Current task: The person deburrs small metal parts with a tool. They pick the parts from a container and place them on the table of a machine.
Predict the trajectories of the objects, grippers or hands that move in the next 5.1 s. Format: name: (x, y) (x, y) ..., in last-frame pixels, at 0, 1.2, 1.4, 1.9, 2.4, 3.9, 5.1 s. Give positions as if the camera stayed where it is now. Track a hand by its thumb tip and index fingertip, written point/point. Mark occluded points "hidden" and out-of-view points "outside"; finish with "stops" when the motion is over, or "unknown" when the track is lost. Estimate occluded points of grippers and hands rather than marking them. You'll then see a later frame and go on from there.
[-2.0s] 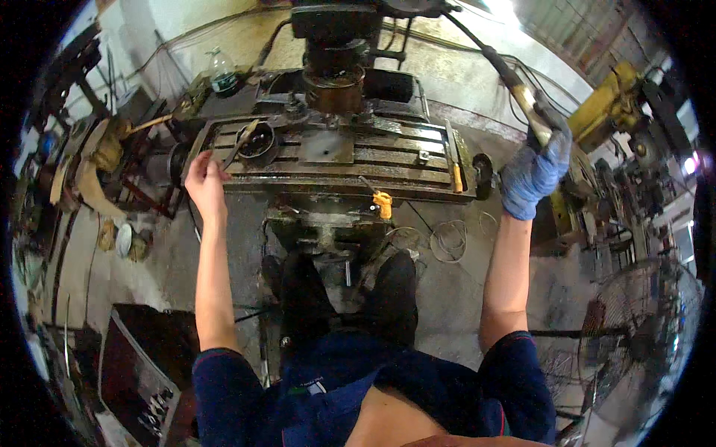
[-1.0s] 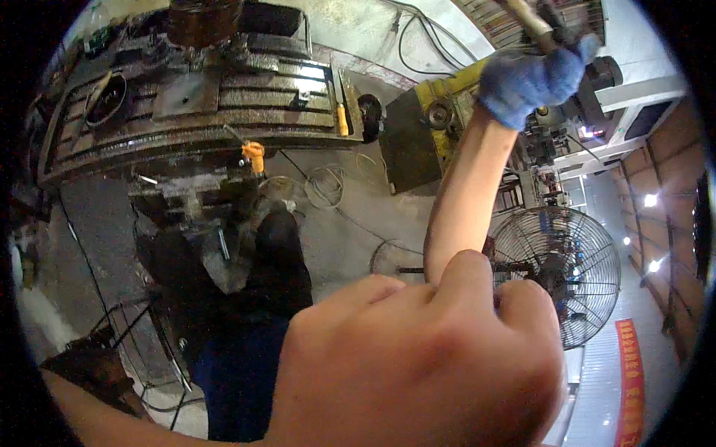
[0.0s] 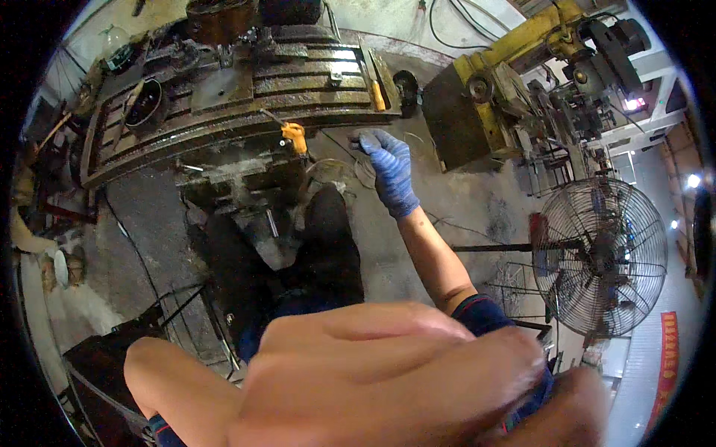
yellow air blow gun: (293, 135) (292, 132) (319, 103) (241, 73) (265, 122) (238, 222) (288, 139)
left hand: (454, 380)/(512, 348) (221, 256)/(227, 247) (223, 252)/(229, 243) (192, 265)/(196, 253) (134, 427)/(119, 409) (51, 224)/(48, 218) (212, 89)/(208, 83)
right hand: (366, 139)/(354, 138) (283, 150)/(290, 138) (305, 129)/(321, 108) (242, 89)/(263, 85) (284, 147)/(295, 142) (254, 249)/(258, 225) (305, 151)/(311, 142)

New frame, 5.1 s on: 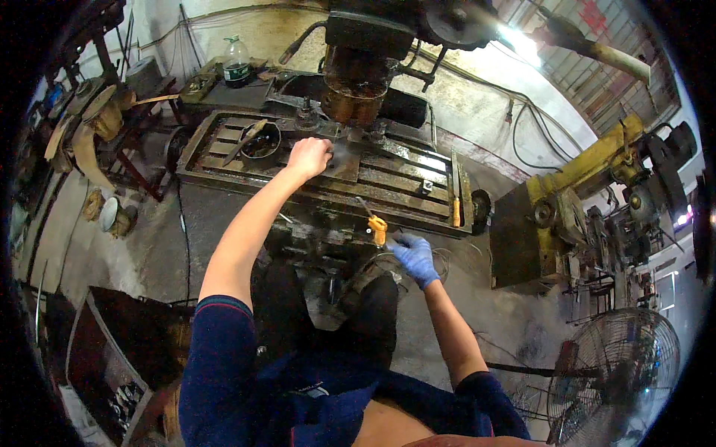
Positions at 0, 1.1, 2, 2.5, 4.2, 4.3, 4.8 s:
long machine feed lever: (587, 47) (587, 47) (555, 116) (549, 124) (523, 134) stops
small square metal part: (330, 154) (337, 137) (338, 135) (339, 135) hidden hidden hidden
left hand: (329, 157)/(327, 150) (340, 146)/(328, 137) (339, 140)/(328, 130) (339, 140)/(326, 134) (205, 182)/(214, 163) (139, 217)/(144, 193) (86, 380)/(81, 374)
right hand: (389, 243)/(395, 236) (594, 124)/(599, 105) (605, 166)/(589, 152) (586, 172)/(574, 160) (549, 178)/(540, 167) (539, 177)/(540, 165) (534, 170)/(535, 162)

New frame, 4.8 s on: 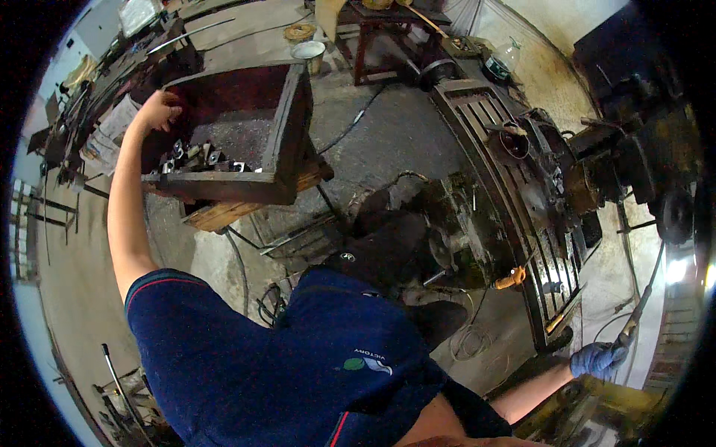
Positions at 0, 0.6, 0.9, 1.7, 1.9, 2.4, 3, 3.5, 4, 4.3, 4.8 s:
yellow air blow gun: (514, 277) (514, 277) (514, 277) (514, 277) (514, 277) (541, 286) (546, 225) (503, 295) (515, 270) (517, 275) (517, 275)
long machine feed lever: (635, 316) (644, 317) (656, 312) hidden hidden hidden hidden hidden hidden hidden hidden
small square metal part: hidden hidden hidden (526, 198) (489, 207) (460, 194) (440, 198) (486, 232) (534, 199) (537, 200) (548, 197)
left hand: (178, 109)/(178, 101) (178, 132)/(176, 124) (182, 102)/(175, 94) (531, 190)/(526, 189) (489, 194)/(489, 197) (458, 182)/(459, 185) (453, 184)/(446, 192) (489, 226)/(488, 224) (530, 199)/(535, 196) (535, 197)/(538, 195) (543, 199)/(546, 188)
right hand: (622, 343)/(626, 340) (631, 355)/(635, 346) (645, 359)/(647, 343) (593, 333)/(589, 330) (498, 287)/(496, 286) (524, 281)/(537, 286) (534, 234)/(538, 249) (490, 315)/(495, 322) (502, 274)/(504, 278) (506, 307)/(507, 308) (537, 353)/(539, 353)

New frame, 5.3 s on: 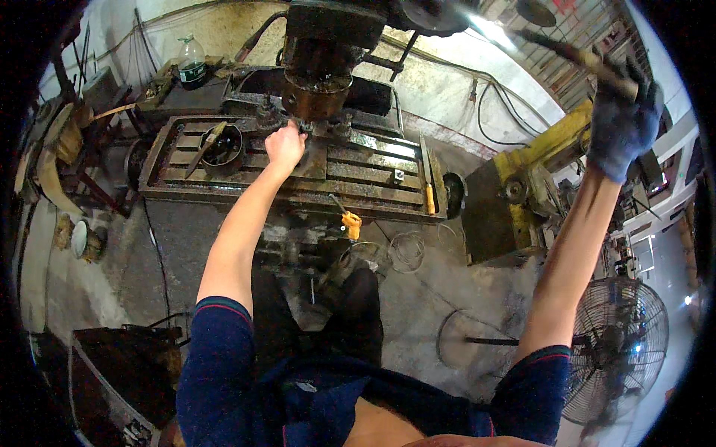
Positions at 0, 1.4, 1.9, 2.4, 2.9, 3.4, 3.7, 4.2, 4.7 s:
long machine feed lever: (582, 58) (537, 109) (521, 118) (518, 113) (524, 112) (517, 112) (510, 120) (496, 121) (491, 123)
wooden-handled oil brush: (206, 149) (206, 149) (206, 149) (209, 141) (215, 144) (287, 130) (293, 134) (292, 149) (291, 150)
left hand: (306, 135)/(293, 130) (302, 135)/(288, 133) (304, 136)/(289, 133) (212, 160)/(209, 133) (204, 157)/(205, 150) (281, 134)/(277, 130) (281, 140)/(279, 135) (274, 157)/(276, 152) (272, 161)/(274, 154)
right hand: (642, 91)/(636, 69) (584, 155)/(564, 134) (566, 171)/(552, 145) (569, 174)/(550, 147) (572, 168)/(552, 147) (568, 171)/(544, 159) (558, 178)/(533, 169) (537, 190)/(515, 180) (527, 188)/(507, 187)

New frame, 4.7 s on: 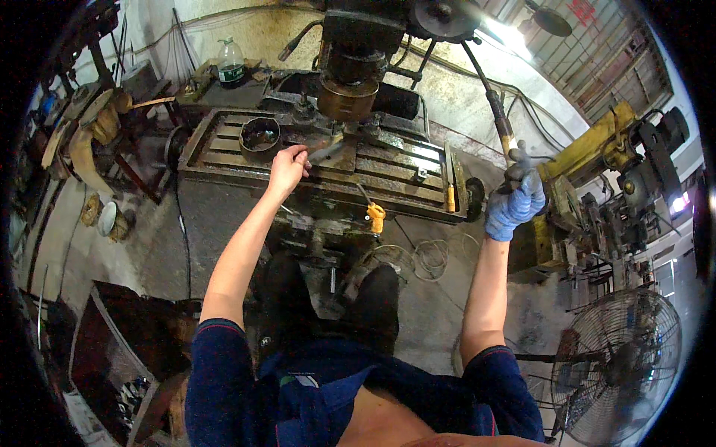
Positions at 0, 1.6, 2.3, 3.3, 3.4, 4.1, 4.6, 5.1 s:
yellow air blow gun: (375, 216) (375, 216) (375, 216) (357, 159) (357, 152) (318, 274) (300, 289) (300, 286)
long machine feed lever: (501, 122) hidden (580, 41) stops
wooden-handled oil brush: (322, 145) (312, 132) (251, 132) stops
left hand: (305, 153)/(307, 148) (294, 138)/(294, 136) (246, 151)/(242, 139) (218, 283)/(219, 285) (215, 283)/(217, 284) (268, 243)/(275, 243) (239, 260)/(244, 257) (95, 393)/(84, 384)

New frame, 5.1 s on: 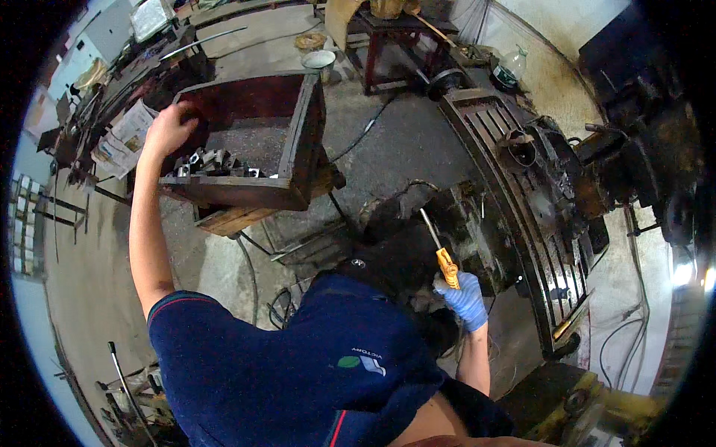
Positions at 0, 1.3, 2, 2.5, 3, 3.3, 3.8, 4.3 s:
yellow air blow gun: (445, 265) (459, 270) (523, 316) (543, 281) (524, 282) stops
small square metal part: hidden (240, 75) (521, 247) (550, 216) (548, 205) (557, 205) (553, 197) (556, 204)
left hand: (196, 122)/(195, 107) (231, 85)/(237, 69) (529, 232)/(528, 234) (541, 208)/(554, 209) (541, 205)/(549, 201) (549, 208)/(554, 204) (552, 203)/(552, 190) (552, 206)/(551, 193)
right hand: (436, 285)/(442, 288) (446, 288)/(451, 287) (502, 324)/(502, 334) (525, 280)/(527, 278) (512, 298)/(516, 300) (521, 331)/(522, 330) unknown

